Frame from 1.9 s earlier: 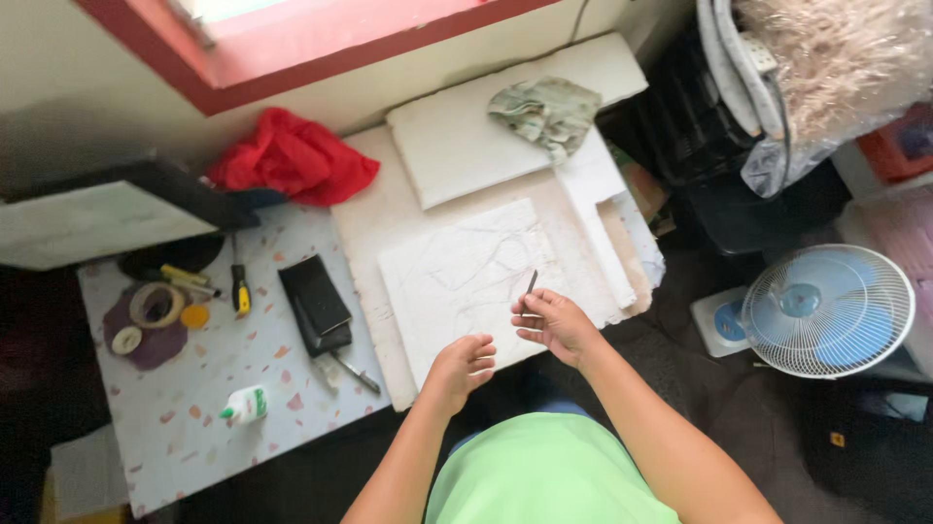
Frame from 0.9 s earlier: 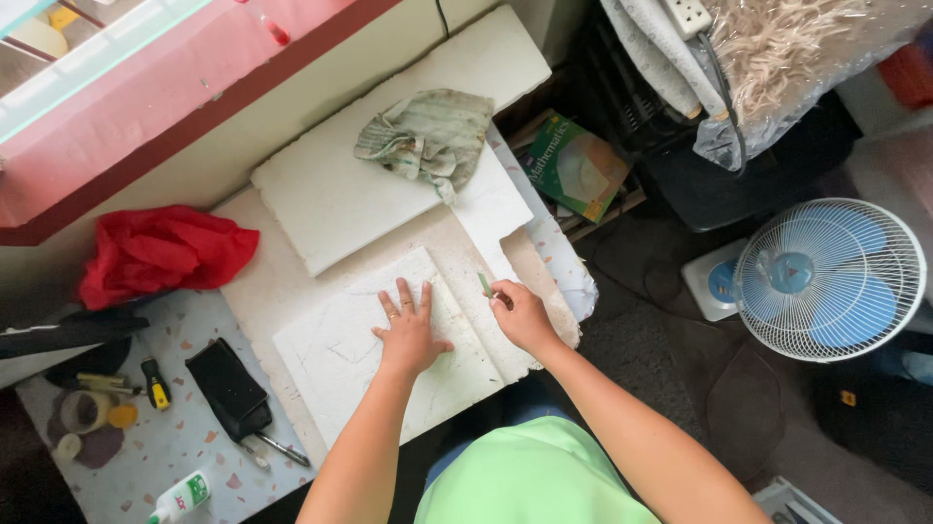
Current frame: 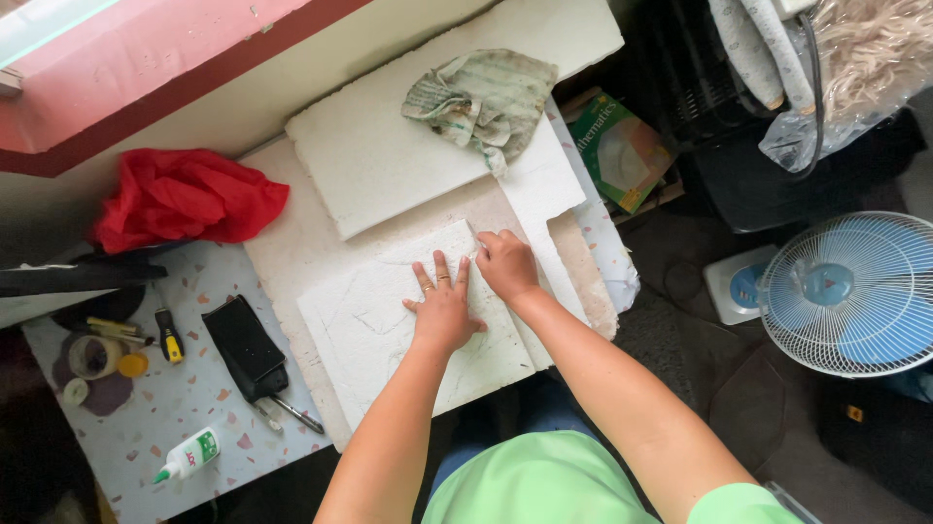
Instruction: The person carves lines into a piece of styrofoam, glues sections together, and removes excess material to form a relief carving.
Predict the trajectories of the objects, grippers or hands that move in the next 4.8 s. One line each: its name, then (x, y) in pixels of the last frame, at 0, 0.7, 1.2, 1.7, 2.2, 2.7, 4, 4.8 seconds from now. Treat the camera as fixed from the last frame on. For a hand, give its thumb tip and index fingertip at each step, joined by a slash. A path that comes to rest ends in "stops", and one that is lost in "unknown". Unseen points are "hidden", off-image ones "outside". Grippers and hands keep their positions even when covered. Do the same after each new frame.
thin metal cutter blade: (474, 239) (476, 238) (489, 263) (509, 300) (508, 302) (528, 343) (544, 378) (534, 324)
left hand: (483, 329)/(463, 260) (484, 333)/(465, 263) (486, 334)/(466, 264) (488, 335)/(466, 264) (502, 365)/(479, 294) stops
right hand: (484, 250)/(479, 238) (485, 247)/(478, 240) (497, 272)/(489, 265) (515, 307)/(507, 300) (513, 307)/(506, 301) (533, 347)/(526, 340) (557, 395)/(547, 383) (543, 343)/(534, 327)

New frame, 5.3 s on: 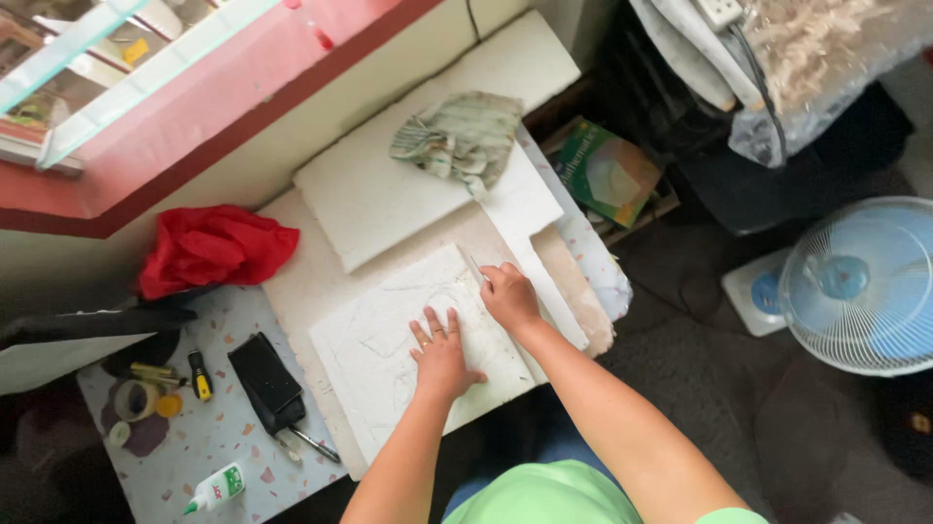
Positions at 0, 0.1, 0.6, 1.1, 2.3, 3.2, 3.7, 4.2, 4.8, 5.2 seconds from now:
thin metal cutter blade: (478, 271) (471, 265) (463, 258) (480, 277) (495, 300) (521, 339) (546, 384) (565, 419) (540, 309) (512, 262)
square styrofoam panel with sketched lines: (420, 348) (420, 348) (420, 348) (420, 348) (418, 348) (425, 349) (429, 341) (437, 345) (436, 347) (444, 349)
left hand: (484, 383)/(449, 311) (483, 383)/(448, 311) (481, 383)/(446, 311) (482, 385)/(448, 313) (485, 385)/(497, 388) (490, 388)/(505, 399) (492, 389)/(503, 404) (500, 397)/(507, 410) (499, 396)/(507, 400) (509, 404)/(506, 397)
right hand: (488, 283)/(480, 273) (484, 279)/(476, 267) (472, 270)/(466, 262) (484, 282)/(476, 278) (498, 302)/(494, 298) (527, 347)/(521, 342) (556, 392)/(546, 386) (572, 429)/(563, 423) (544, 318)/(536, 305) (524, 272)/(515, 267)

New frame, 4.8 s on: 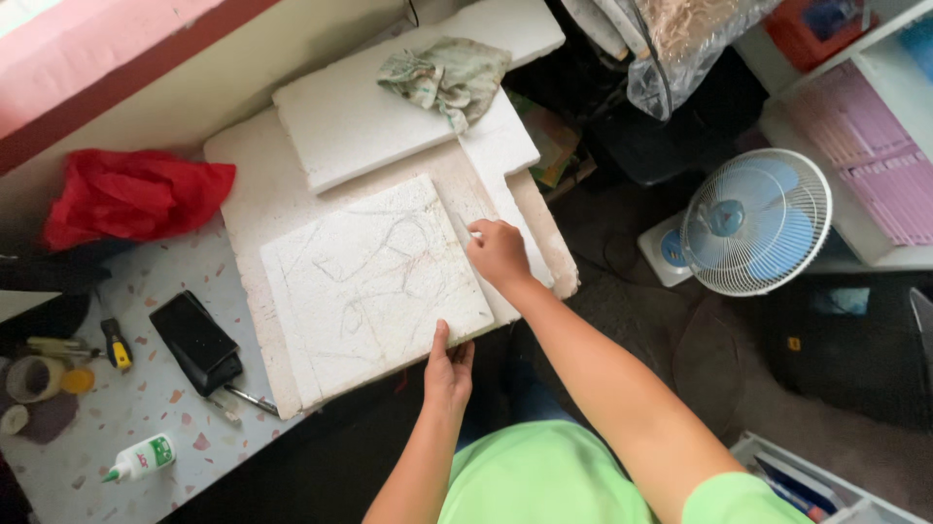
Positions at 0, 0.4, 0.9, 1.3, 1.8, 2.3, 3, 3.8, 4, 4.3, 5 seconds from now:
thin metal cutter blade: (472, 234) (444, 197) (439, 194) hidden hidden hidden hidden hidden hidden hidden hidden
right hand: (476, 242)/(469, 232) (457, 205)/(448, 203) (455, 205)/(455, 216) (460, 206)/(454, 202) (464, 211)/(458, 220) (462, 222)/(456, 220) (481, 274)/(478, 267) (506, 311)/(500, 310) (507, 313)/(501, 312) (515, 318)/(505, 320) (517, 321)/(517, 318)

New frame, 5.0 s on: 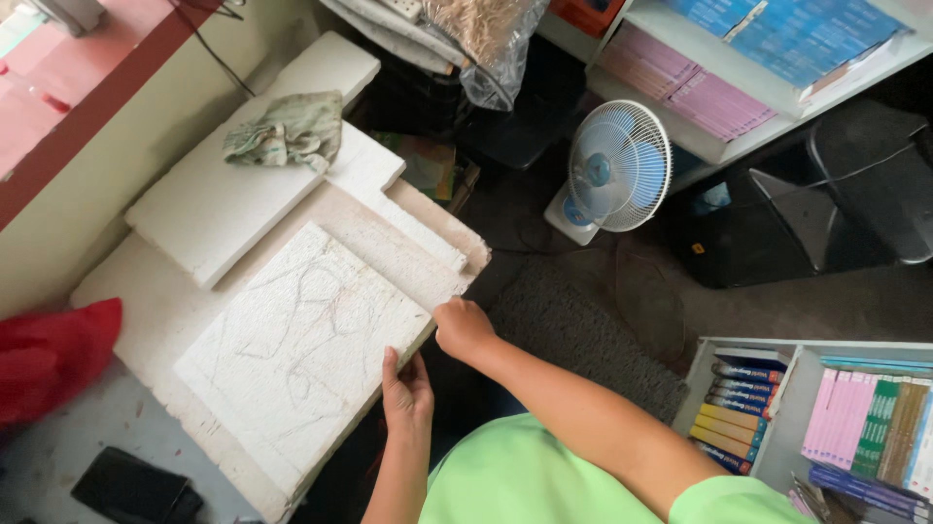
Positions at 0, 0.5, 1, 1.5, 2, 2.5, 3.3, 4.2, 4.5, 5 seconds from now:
thin metal cutter blade: hidden hidden (450, 333) (324, 289) (219, 321) (175, 358) (188, 362) (217, 351) (213, 353) (186, 365)
left hand: (390, 350)/(388, 348) (383, 345)/(391, 356) (414, 371)/(423, 379) (332, 453)/(331, 445) (273, 465)/(294, 466) (269, 481)/(295, 472) (194, 393)/(211, 426) (174, 395)/(207, 413) (186, 397)/(211, 417) (180, 413)/(207, 420)
right hand: (447, 325)/(447, 324) (474, 347)/(472, 349) (473, 335)/(467, 335) (340, 283)/(344, 291) (233, 303)/(234, 311) (189, 341)/(192, 348) (205, 349)/(202, 351) (226, 347)/(225, 349) (222, 347)/(222, 350) (205, 347)/(202, 348)

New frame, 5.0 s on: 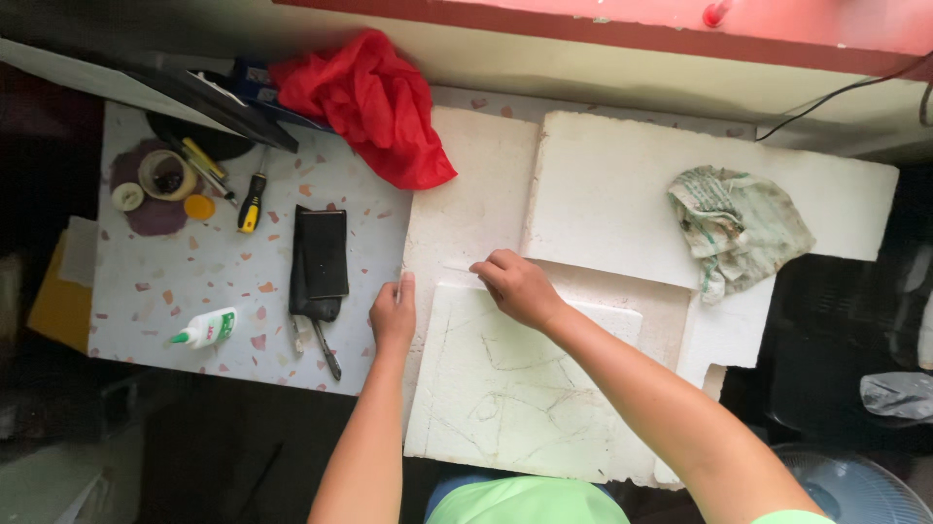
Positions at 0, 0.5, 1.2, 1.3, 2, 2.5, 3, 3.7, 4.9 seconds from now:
thin metal cutter blade: (459, 268) (453, 279) (459, 272) (456, 271) (453, 281) (492, 290) (519, 291) (568, 300) (632, 313)
left hand: (410, 275)/(409, 289) (445, 300)/(409, 289) stops
right hand: (483, 275)/(482, 275) (479, 284)/(476, 290) (485, 274)/(478, 277) (485, 273)/(477, 277) (486, 282)/(480, 291) (518, 290)/(517, 300) (544, 295)/(542, 301) (593, 305)/(589, 312) (658, 322)/(651, 326)

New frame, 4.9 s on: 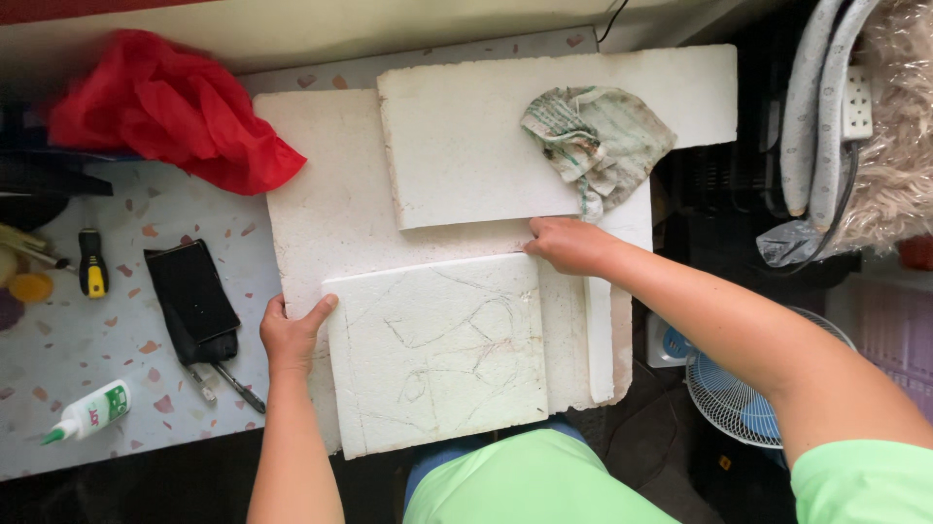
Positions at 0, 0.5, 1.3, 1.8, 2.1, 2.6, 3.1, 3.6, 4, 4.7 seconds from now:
thin metal cutter blade: (520, 250) (538, 250) (427, 235) (285, 276) (280, 280) (281, 282) (279, 286) (309, 270) (291, 274) (273, 281)
square styrofoam panel with sketched lines: (436, 354) (437, 351) (433, 354) (417, 358) (411, 359) stops
left hand: (340, 299)/(301, 293) (339, 296)/(301, 291) (332, 309)/(293, 299) (321, 312)/(277, 291) (317, 314)/(284, 305) (321, 310)/(289, 304) (317, 312)/(285, 302) (317, 313)/(281, 302) (319, 310)/(283, 300) (311, 314)/(280, 304)
right hand: (546, 251)/(541, 258) (561, 251)/(558, 257) (466, 245)/(447, 239) (319, 275)/(312, 273) (313, 277)/(306, 279) (315, 284)/(310, 282) (310, 282)/(300, 283) (347, 268)/(330, 273) (328, 271)/(313, 274) (301, 286)/(305, 284)

